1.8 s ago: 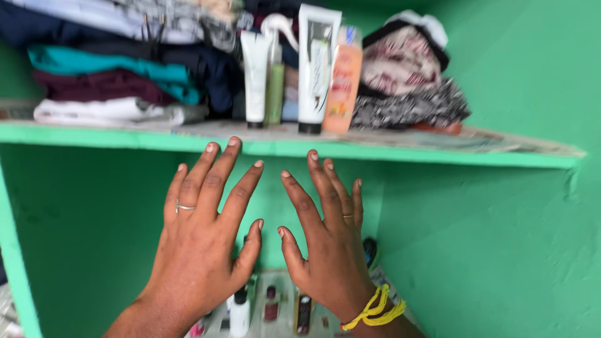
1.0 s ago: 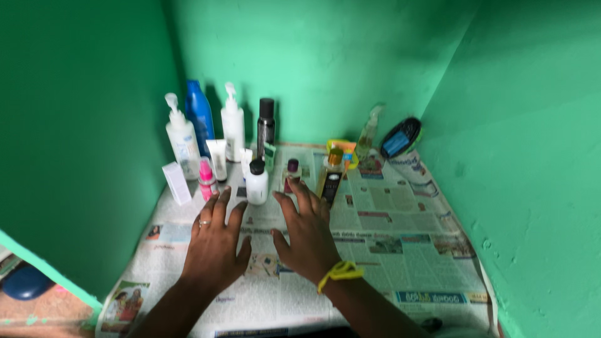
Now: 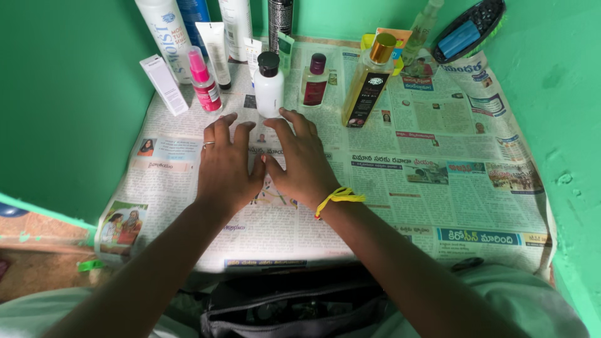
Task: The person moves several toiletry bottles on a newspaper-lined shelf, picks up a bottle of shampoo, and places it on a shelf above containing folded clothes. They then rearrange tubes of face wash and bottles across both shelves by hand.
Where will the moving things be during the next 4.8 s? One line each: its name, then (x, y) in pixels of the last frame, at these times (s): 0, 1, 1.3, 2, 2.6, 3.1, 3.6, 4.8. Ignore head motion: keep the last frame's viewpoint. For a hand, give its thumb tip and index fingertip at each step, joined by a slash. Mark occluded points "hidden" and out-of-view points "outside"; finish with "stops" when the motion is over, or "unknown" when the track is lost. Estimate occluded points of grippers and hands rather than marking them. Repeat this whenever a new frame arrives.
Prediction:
left hand: (261, 161)/(250, 125) (229, 127)/(209, 94) (224, 117)/(198, 76) (193, 145)/(157, 115) (198, 117)/(142, 90) (180, 109)/(161, 95) (186, 111)/(163, 108) (185, 111)/(158, 105)
right hand: (266, 159)/(267, 122) (276, 101)/(293, 61) (273, 101)/(289, 38) (267, 146)/(287, 99) (251, 123)/(282, 86) (251, 110)/(276, 89) (254, 112)/(276, 93) (253, 112)/(272, 92)

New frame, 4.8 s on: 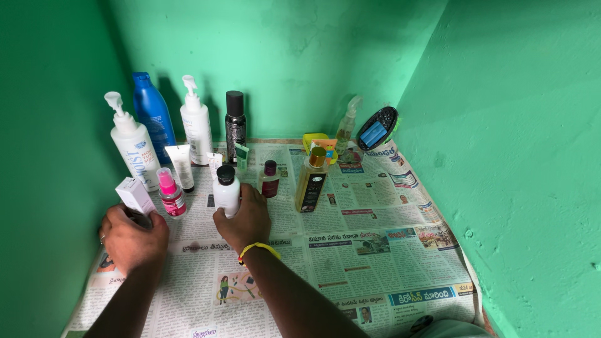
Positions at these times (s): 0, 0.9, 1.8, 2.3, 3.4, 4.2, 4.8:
small white carton: (136, 199) (138, 200) (132, 202) (129, 203) (111, 231) stops
small white bottle with black cap: (226, 191) (226, 195) (226, 193) (226, 192) (229, 206) stops
left hand: (154, 215)/(127, 213) (157, 215)/(127, 211) (150, 222)/(121, 208) (151, 213)/(120, 208) (143, 255)/(75, 231) unknown
right hand: (221, 210)/(237, 191) (221, 214)/(237, 194) (222, 212)/(236, 189) (218, 211)/(235, 190) (272, 250)/(273, 224) unknown

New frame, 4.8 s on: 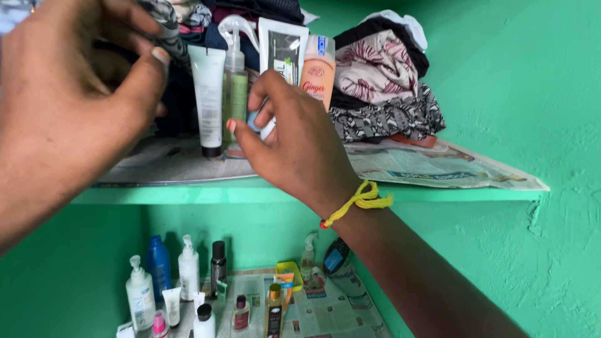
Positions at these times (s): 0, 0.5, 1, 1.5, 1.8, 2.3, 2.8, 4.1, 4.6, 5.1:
plain white tube with black cap: (208, 100) (208, 100) (201, 101) (195, 101) (196, 99) (192, 101) (200, 100) (206, 99) (197, 96) (195, 99)
charcoal face wash tube: (281, 66) (281, 66) (282, 94) (274, 91) (275, 95) (275, 94) (276, 94) (282, 92) (279, 93) (277, 92)
left hand: (165, 59)/(150, 32) (231, 87)/(191, 7) (227, 97)/(172, 19) (214, 96)/(183, 62) (213, 105)/(168, 76) (209, 112)/(160, 68) (209, 112)/(174, 72) (211, 116)/(199, 87) (204, 117)/(192, 94) (204, 112)/(188, 82)
right hand: (232, 128)/(256, 108) (274, 65)/(311, 4) (266, 84)/(306, 40) (252, 106)/(271, 78) (256, 116)/(264, 100) (258, 120)/(273, 97) (264, 116)/(273, 96) (268, 127)/(271, 109) (268, 131)/(270, 110) (265, 124)/(276, 107)

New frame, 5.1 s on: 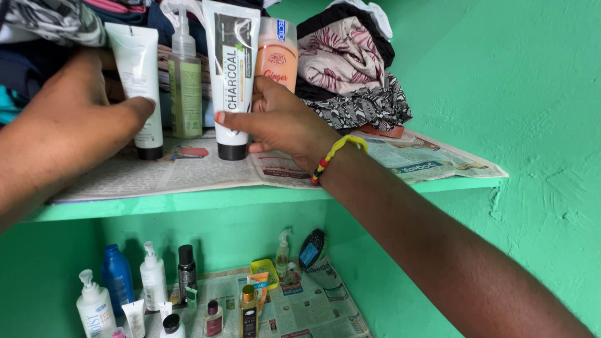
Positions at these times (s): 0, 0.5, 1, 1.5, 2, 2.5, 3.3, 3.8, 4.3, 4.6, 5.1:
plain white tube with black cap: (141, 91) (142, 90) (143, 89) (145, 90) (141, 113) stops
charcoal face wash tube: (232, 81) (234, 80) (236, 80) (234, 79) (224, 111) stops
left hand: (148, 106)/(126, 71) (148, 107)/(126, 77) (154, 104)/(118, 76) (152, 101)/(104, 46) (132, 149)/(59, 65) (156, 287)/(139, 219) (185, 337)/(176, 290) outside/(171, 301) (193, 325)/(187, 290) (201, 314)/(203, 282) (197, 329)/(200, 304)
right hand: (220, 116)/(233, 97) (224, 118)/(231, 97) (222, 117)/(232, 98) (227, 119)/(234, 99) (246, 147)/(257, 116) (262, 233)/(269, 181) (219, 300)/(230, 261) (219, 305)/(225, 267) (232, 300)/(230, 283) (239, 293)/(233, 284) (242, 299)/(238, 290)

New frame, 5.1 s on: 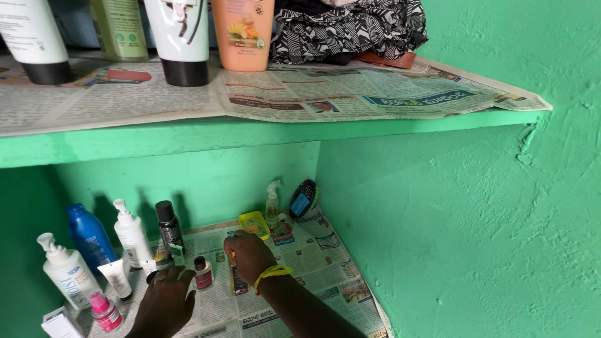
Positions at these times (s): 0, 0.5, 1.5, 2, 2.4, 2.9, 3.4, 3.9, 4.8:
oil bottle with gold cap: (237, 272) (239, 273) (238, 272) (242, 273) (241, 272) (240, 271) (238, 274) (238, 271) (208, 237)
left hand: (191, 294)/(192, 270) (202, 279)/(208, 248) (201, 267)/(210, 257) (192, 276)/(207, 255) (196, 291)/(204, 255) (199, 301)/(201, 251) (196, 298)/(201, 254) (197, 272)/(203, 267) (206, 268)/(202, 268)
right hand: (237, 263)/(231, 254) (239, 264)/(233, 256) (239, 267)/(232, 263) (242, 260)/(235, 254) (245, 261)/(236, 253) (238, 269)/(230, 247) (240, 276)/(231, 253) (239, 270)/(231, 249) (209, 234)/(199, 216)

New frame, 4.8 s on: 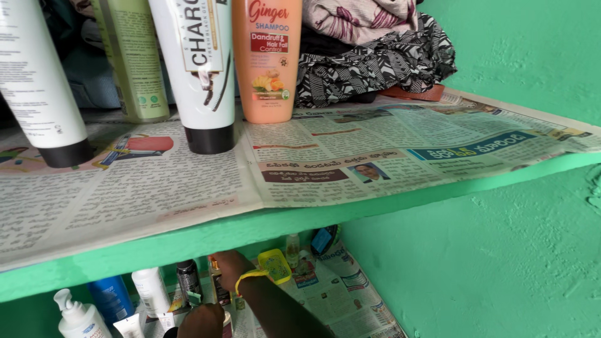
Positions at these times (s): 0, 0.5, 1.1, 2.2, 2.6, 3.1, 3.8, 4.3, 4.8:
plain white tube with black cap: (33, 75) (33, 75) (33, 75) (33, 75) (33, 75) (33, 75) (33, 75) (33, 75) outside
orange face wash tube: hidden (262, 298) (250, 314) outside outside outside stops
left hand: (217, 315)/(213, 315) (216, 321)/(215, 318) (219, 330)/(216, 325) outside outside outside unknown
right hand: (220, 278)/(209, 257) (256, 293)/(258, 276) (256, 297)/(249, 287) outside outside outside unknown

